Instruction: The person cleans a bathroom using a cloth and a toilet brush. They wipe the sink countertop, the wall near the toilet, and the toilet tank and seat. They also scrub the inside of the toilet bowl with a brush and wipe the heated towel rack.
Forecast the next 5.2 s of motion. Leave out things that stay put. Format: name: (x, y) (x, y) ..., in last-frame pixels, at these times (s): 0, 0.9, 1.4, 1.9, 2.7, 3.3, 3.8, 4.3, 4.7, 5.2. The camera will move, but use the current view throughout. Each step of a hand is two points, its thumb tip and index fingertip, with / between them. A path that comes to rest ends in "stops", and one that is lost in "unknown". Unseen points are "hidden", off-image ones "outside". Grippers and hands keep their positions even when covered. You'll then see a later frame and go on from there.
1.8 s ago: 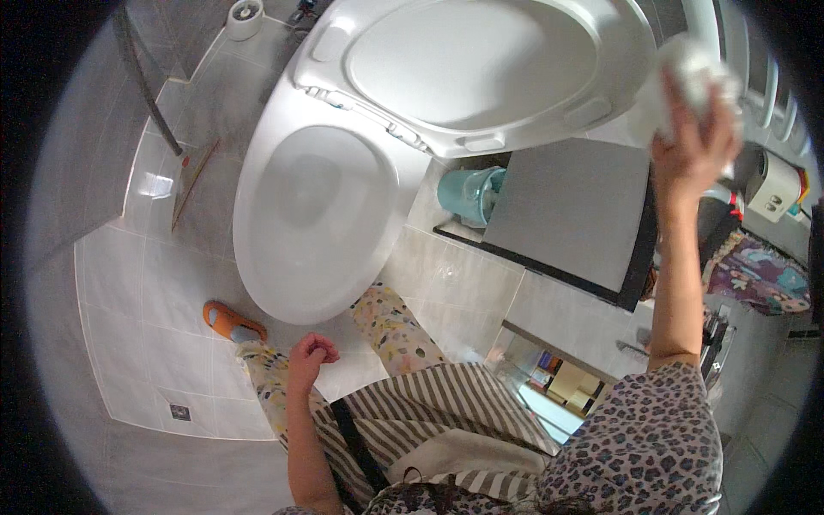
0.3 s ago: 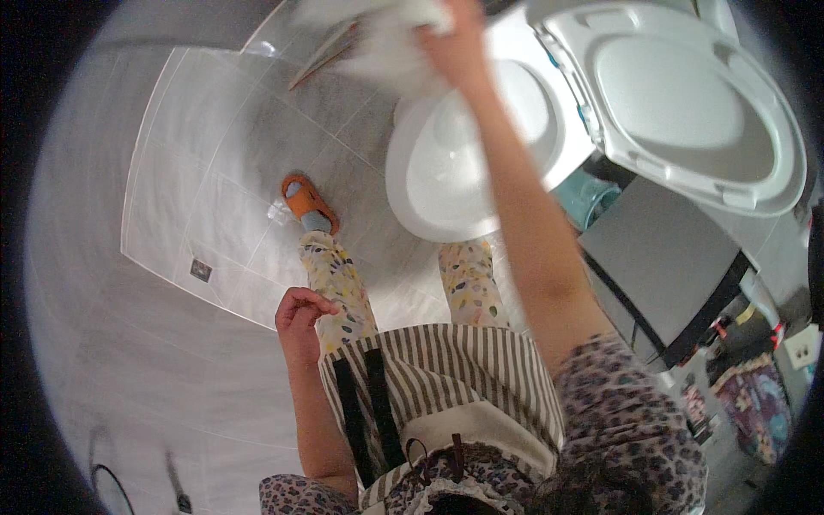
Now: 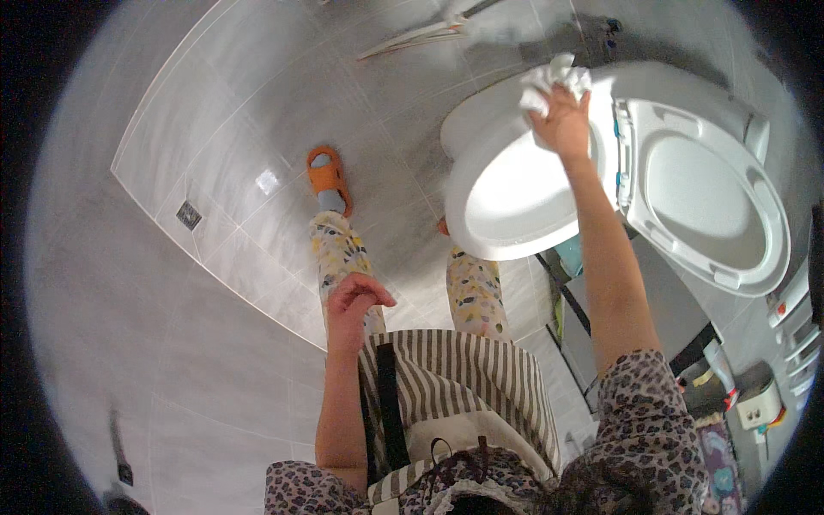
white cleaning cloth: (554, 84) (559, 305) (616, 417) (692, 493) hidden hidden hidden hidden hidden hidden
left hand: (374, 295)/(374, 291) (296, 299)/(302, 287) (629, 458)/(682, 429) (693, 497)/(712, 499) unknown
right hand: (531, 113)/(535, 86) (521, 300)/(524, 288) (628, 412)/(642, 400) (686, 486)/(698, 482) unknown

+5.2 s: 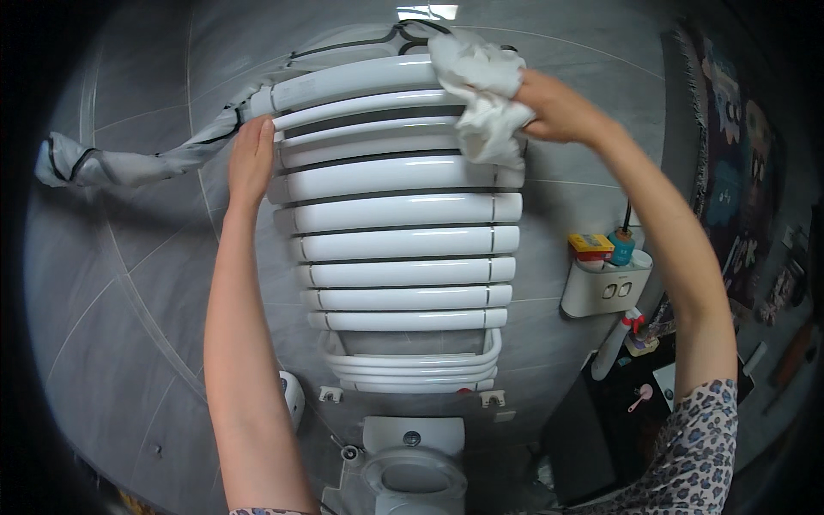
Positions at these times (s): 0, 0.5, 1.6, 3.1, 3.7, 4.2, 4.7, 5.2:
white cleaning cloth: (483, 93) (253, 131) (454, 142) (434, 183) (311, 197) (469, 219) (269, 234) (422, 238)
left hand: (271, 124)/(272, 117) (252, 183)/(248, 173) outside (374, 293)/(340, 246) (374, 286)/(341, 247) (376, 283)/(342, 245) (349, 311)/(318, 286) (297, 269)/(283, 251)
right hand: (518, 114)/(495, 89) (268, 133)/(256, 126) (471, 189)/(463, 165) (455, 220)/(446, 196) (339, 226)/(332, 201) (488, 249)/(481, 225) (287, 265)/(283, 242) (449, 258)/(429, 250)

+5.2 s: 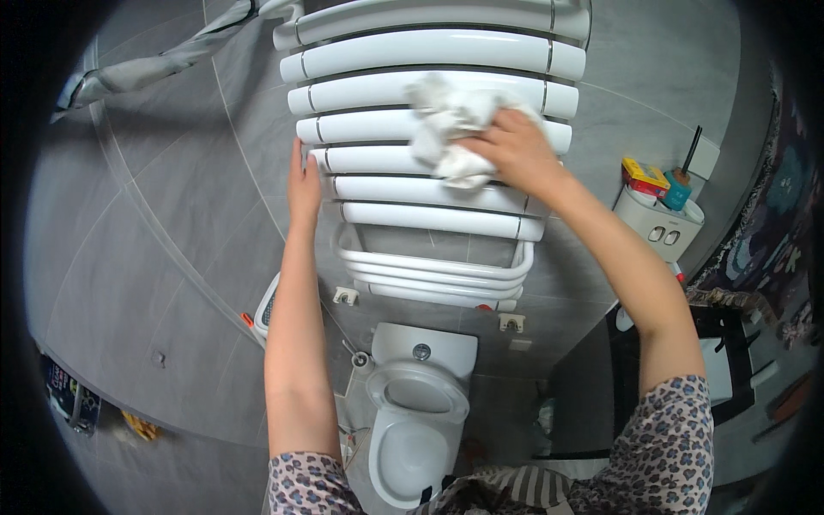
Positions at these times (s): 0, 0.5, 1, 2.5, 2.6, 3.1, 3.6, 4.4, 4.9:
white cleaning cloth: (457, 126) (421, 177) (337, 176) (429, 210) (474, 216) (477, 231) (334, 215) (525, 277) (442, 272)
left hand: (313, 158)/(299, 140) (297, 163)/(293, 138) (259, 150)/(277, 145) (272, 186)/(301, 183) (273, 186)/(300, 182) (289, 210)/(317, 210) (282, 214)/(317, 211) (296, 222)/(310, 216) (288, 237)/(310, 217)
right hand: (486, 153)/(463, 140) (446, 201)/(428, 185) (353, 191)/(349, 185) (435, 236)/(423, 221) (480, 243)/(469, 224) (488, 266)/(479, 241) (347, 234)/(332, 224) (543, 295)/(532, 271) (445, 274)/(432, 251)

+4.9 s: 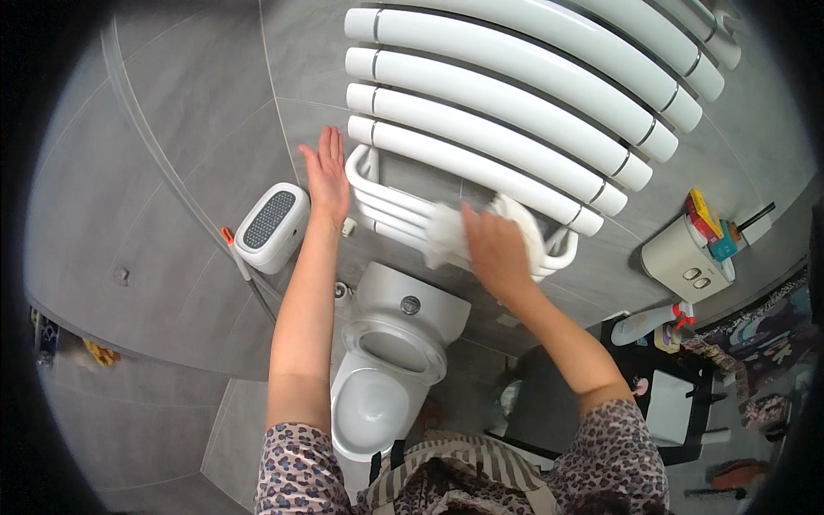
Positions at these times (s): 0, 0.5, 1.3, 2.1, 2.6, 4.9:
white cleaning cloth: (474, 234) (381, 164) (357, 201) (549, 275) (470, 282) (550, 303)
left hand: (299, 147)/(330, 129) (328, 317)/(340, 287) (331, 356)/(343, 325) (403, 288)/(407, 279) (458, 308)/(462, 301) (550, 288)/(550, 280)
right hand: (476, 237)/(469, 207) (361, 170)/(365, 151) (369, 234)/(367, 225) (504, 295)/(551, 276) (475, 317)/(476, 309) (549, 237)/(531, 228)

